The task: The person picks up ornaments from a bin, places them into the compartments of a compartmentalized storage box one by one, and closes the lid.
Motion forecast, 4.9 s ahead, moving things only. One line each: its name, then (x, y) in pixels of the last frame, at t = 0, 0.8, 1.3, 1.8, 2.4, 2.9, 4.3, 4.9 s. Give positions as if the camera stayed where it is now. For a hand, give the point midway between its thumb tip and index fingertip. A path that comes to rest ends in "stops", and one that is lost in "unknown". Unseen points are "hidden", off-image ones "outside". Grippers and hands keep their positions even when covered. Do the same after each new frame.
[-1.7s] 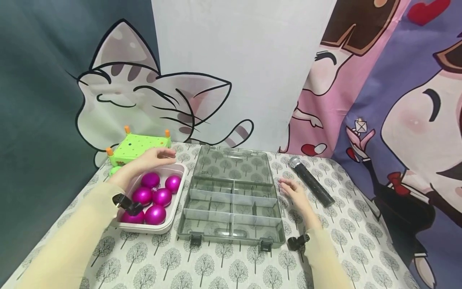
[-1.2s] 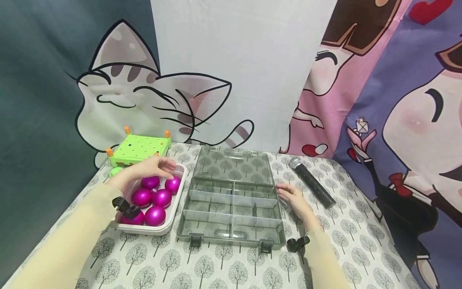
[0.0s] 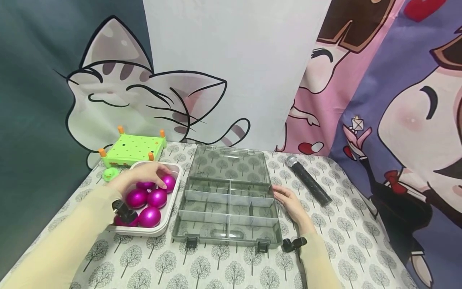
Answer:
shiny magenta ball ornament: (168, 183) (168, 184) (165, 179) (164, 165) (205, 149) (236, 158) (247, 186) (248, 188)
left hand: (168, 182) (169, 186) (167, 181) (168, 164) (209, 149) (239, 157) (251, 187) (252, 189)

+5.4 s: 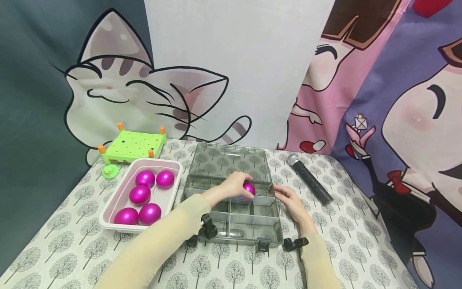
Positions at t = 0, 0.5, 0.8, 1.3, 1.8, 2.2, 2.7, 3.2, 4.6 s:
left hand: (253, 189) (248, 185) (232, 175) (188, 162) (168, 166) (165, 174) (165, 176) (167, 180) (170, 186)

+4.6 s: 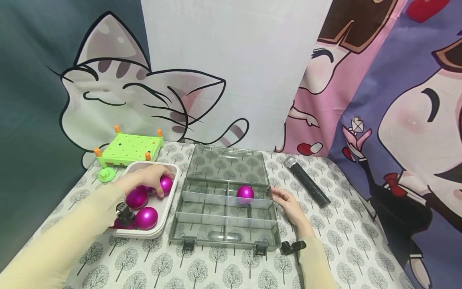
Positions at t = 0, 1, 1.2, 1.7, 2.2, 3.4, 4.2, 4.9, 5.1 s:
shiny magenta ball ornament: (165, 185) (163, 166) (169, 163) (187, 159) (202, 164) (207, 183) (207, 184) (207, 189) (206, 190)
left hand: (166, 189) (166, 168) (172, 164) (190, 159) (206, 166) (210, 186) (210, 187) (209, 187) (208, 180)

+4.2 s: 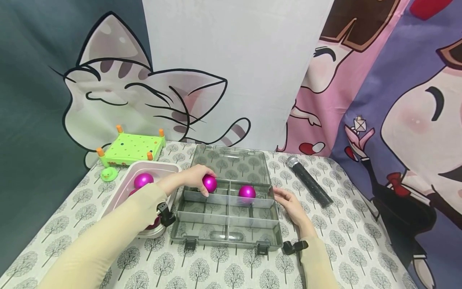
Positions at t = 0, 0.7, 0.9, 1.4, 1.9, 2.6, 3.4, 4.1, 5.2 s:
left hand: (211, 187) (211, 187) (210, 180) (186, 163) (159, 166) (148, 177) (149, 181) (151, 186) (151, 179)

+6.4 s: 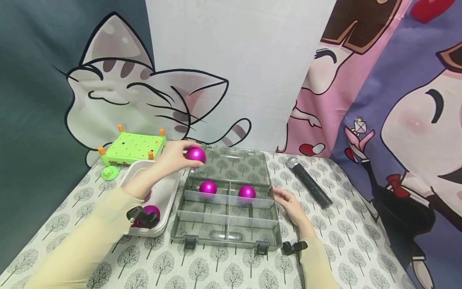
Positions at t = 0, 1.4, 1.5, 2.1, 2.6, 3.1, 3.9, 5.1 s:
shiny magenta ball ornament: (196, 157) (267, 195) (268, 197) (267, 206) (268, 208) (268, 209) (262, 213) (262, 213)
left hand: (201, 155) (274, 196) (275, 200) (273, 210) (274, 213) (273, 214) (268, 203) (161, 175)

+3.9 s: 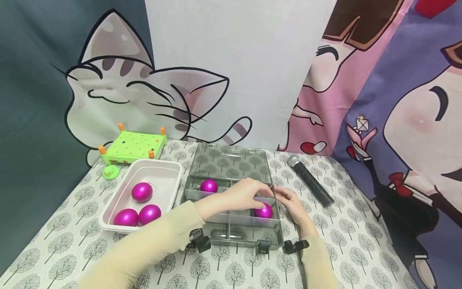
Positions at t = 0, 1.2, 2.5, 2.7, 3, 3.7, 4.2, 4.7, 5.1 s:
shiny magenta ball ornament: (142, 192) (142, 192) (143, 194) (144, 194) (145, 193) (161, 178) (181, 172) (210, 176) (230, 186)
left hand: (269, 202) (162, 174) (144, 198) (146, 198) (148, 196) (163, 183) (186, 176) (215, 181) (236, 191)

